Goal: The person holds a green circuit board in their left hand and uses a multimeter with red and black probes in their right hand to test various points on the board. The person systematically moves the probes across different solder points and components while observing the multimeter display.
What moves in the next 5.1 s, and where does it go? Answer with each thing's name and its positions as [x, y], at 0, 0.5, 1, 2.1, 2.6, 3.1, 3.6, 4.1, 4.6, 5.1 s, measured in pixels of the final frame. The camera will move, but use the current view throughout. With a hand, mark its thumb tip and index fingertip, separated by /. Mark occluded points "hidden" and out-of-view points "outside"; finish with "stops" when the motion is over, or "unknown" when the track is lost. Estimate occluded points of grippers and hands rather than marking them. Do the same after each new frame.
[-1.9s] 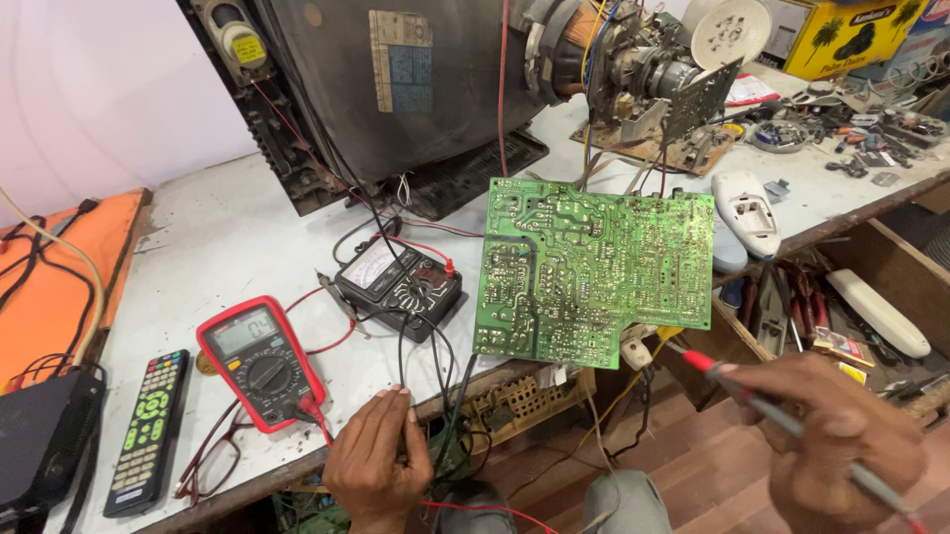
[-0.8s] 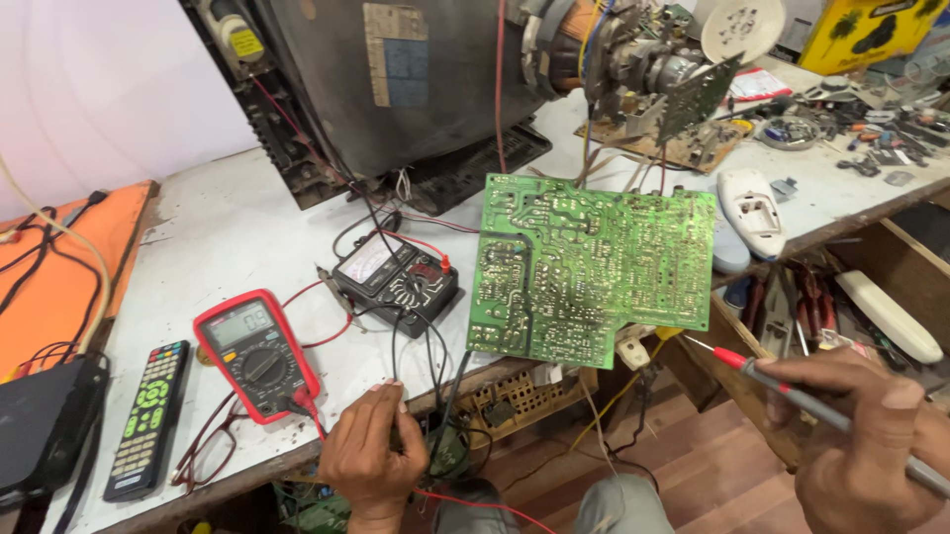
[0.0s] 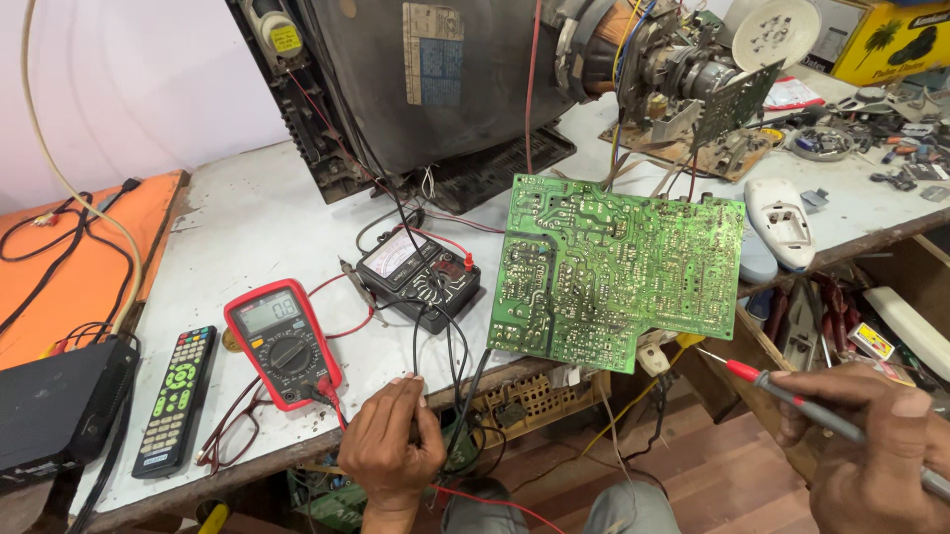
red and grey multimeter probe: [833, 423] [829, 423] [797, 408] [814, 426] [818, 427] [800, 412] [787, 355] [760, 362] [757, 379] [754, 381]
left hand: [412, 396]/[416, 378] [413, 395]/[416, 378] [415, 393]/[417, 374] [413, 394]/[417, 376] [405, 383]/[407, 368] [443, 229]/[449, 215] [512, 169]/[521, 132] [492, 174]/[506, 130] [488, 175]/[504, 133] [484, 174]/[502, 140]
right hand: [913, 387]/[791, 377] [904, 381]/[784, 380] [846, 393]/[790, 379] [879, 387]/[775, 384] [868, 379]/[770, 387] [848, 371]/[761, 375] [769, 323]/[762, 317] [733, 336]/[745, 326] [730, 356]/[742, 341] [728, 354]/[740, 341]

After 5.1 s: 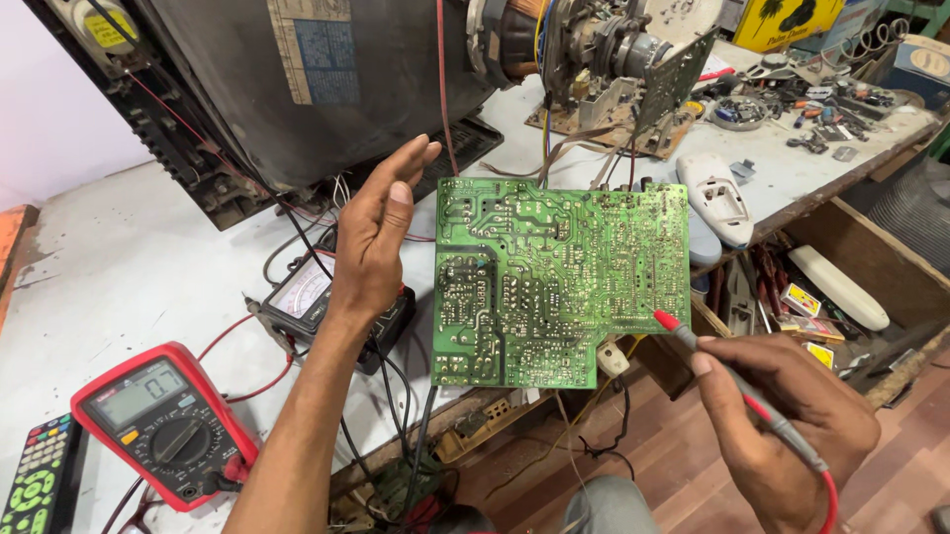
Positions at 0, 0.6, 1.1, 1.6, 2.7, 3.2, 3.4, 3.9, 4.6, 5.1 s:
red and grey multimeter probe: [735, 384] [679, 402] [648, 406] [646, 403] [644, 384] [662, 374] [659, 376] [659, 377] [659, 381] [650, 401]
left hand: [407, 182]/[423, 138] [398, 183]/[418, 145] [387, 183]/[417, 155] [388, 183]/[416, 154] [394, 185]/[417, 155] [403, 183]/[425, 156] [402, 185]/[424, 152] [403, 185]/[425, 152] [404, 185]/[426, 153] [395, 186]/[421, 156]
right hand: [704, 356]/[714, 342] [649, 378]/[657, 361] [621, 388]/[627, 365] [620, 388]/[626, 366] [617, 381]/[618, 362] [646, 377]/[653, 368] [645, 381]/[651, 372] [642, 378]/[649, 371] [641, 379]/[646, 370] [626, 388]/[631, 370]

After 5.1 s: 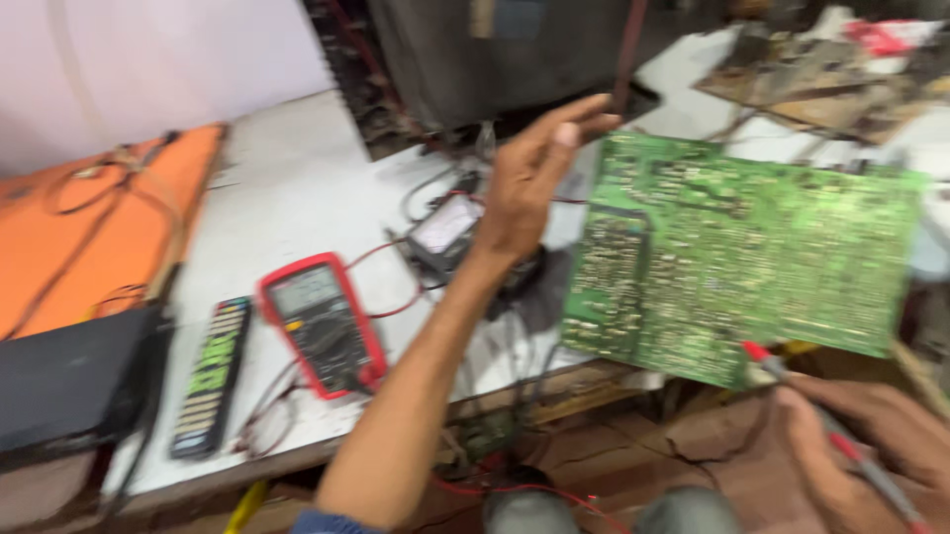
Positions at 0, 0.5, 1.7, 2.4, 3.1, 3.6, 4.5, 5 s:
red and grey multimeter probe: [822, 424] [835, 434] [825, 429] [815, 432] [814, 426] [813, 425] [804, 488] [809, 477]
right hand: [791, 402]/[802, 383] [798, 399]/[811, 378] [791, 397]/[801, 373] [782, 404]/[795, 379] [779, 403]/[792, 373] [778, 403]/[792, 373] [812, 479]/[799, 445] [753, 511]/[743, 478]

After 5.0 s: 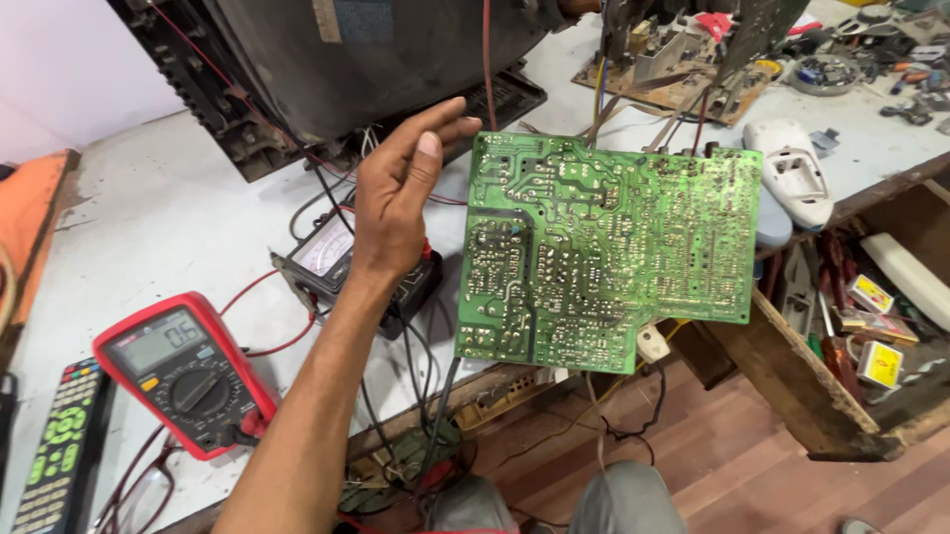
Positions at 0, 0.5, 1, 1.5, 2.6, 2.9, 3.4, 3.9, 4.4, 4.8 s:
red and grey multimeter probe: [686, 443] [687, 432] [657, 358] [642, 366] [640, 369] stops
right hand: [651, 481]/[641, 450] [664, 418]/[659, 376] [632, 351]/[638, 299] [618, 360]/[622, 310] [621, 370]/[616, 320] stops

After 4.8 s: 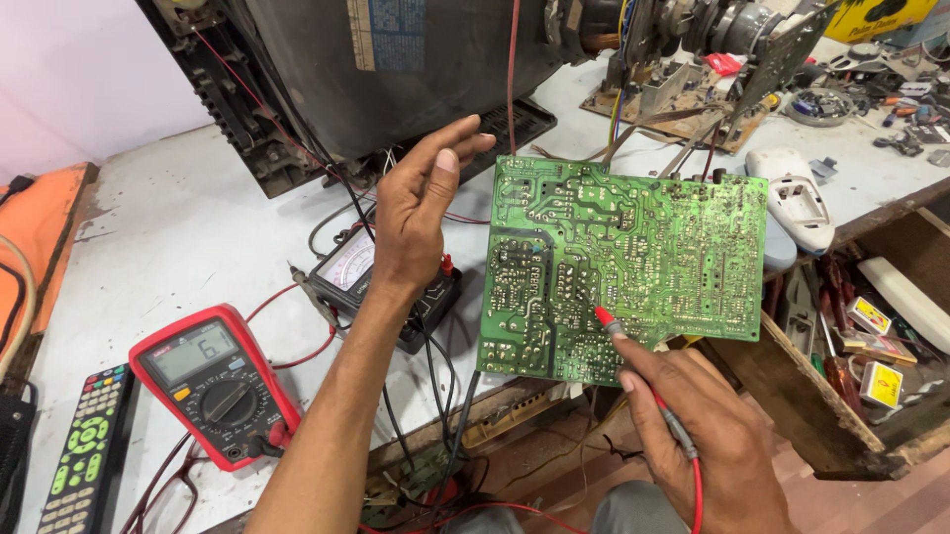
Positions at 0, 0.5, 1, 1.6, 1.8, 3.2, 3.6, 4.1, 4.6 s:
red and grey multimeter probe: [646, 380] [644, 379] [642, 380] [640, 379] [646, 380] [741, 424] [731, 419] stops
left hand: [448, 151]/[472, 119] [449, 152]/[472, 121] [450, 153]/[473, 121] [464, 173]/[467, 104] [466, 170]/[464, 103] [477, 171]/[484, 122] [473, 165]/[483, 122] [471, 167]/[484, 128] [474, 168]/[487, 132]
right hand: [627, 382]/[624, 337] [627, 383]/[622, 336] [625, 384]/[623, 339] [622, 386]/[620, 339] [627, 386]/[628, 341] [710, 391]/[714, 373] [706, 394]/[710, 372] [708, 399]/[706, 370] [700, 399]/[703, 374]

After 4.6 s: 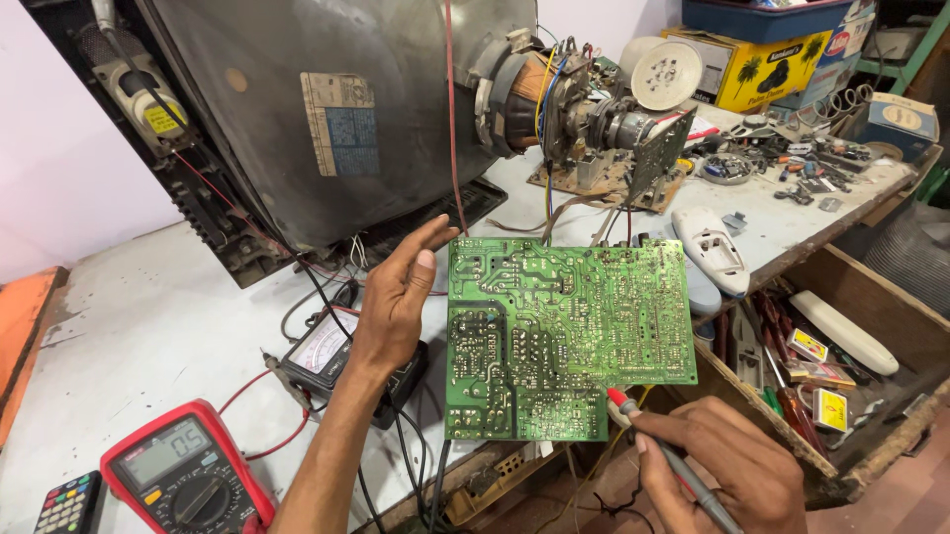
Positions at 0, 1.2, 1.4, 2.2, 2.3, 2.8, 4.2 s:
red and grey multimeter probe: [668, 454] [655, 435] [655, 425] [654, 427] [656, 429] [678, 430] [694, 407]
right hand: [644, 437]/[642, 414] [632, 427]/[630, 385] [634, 422]/[633, 380] [633, 420]/[633, 385] [635, 418]/[635, 385] [654, 411]/[657, 387] [671, 392]/[680, 359]

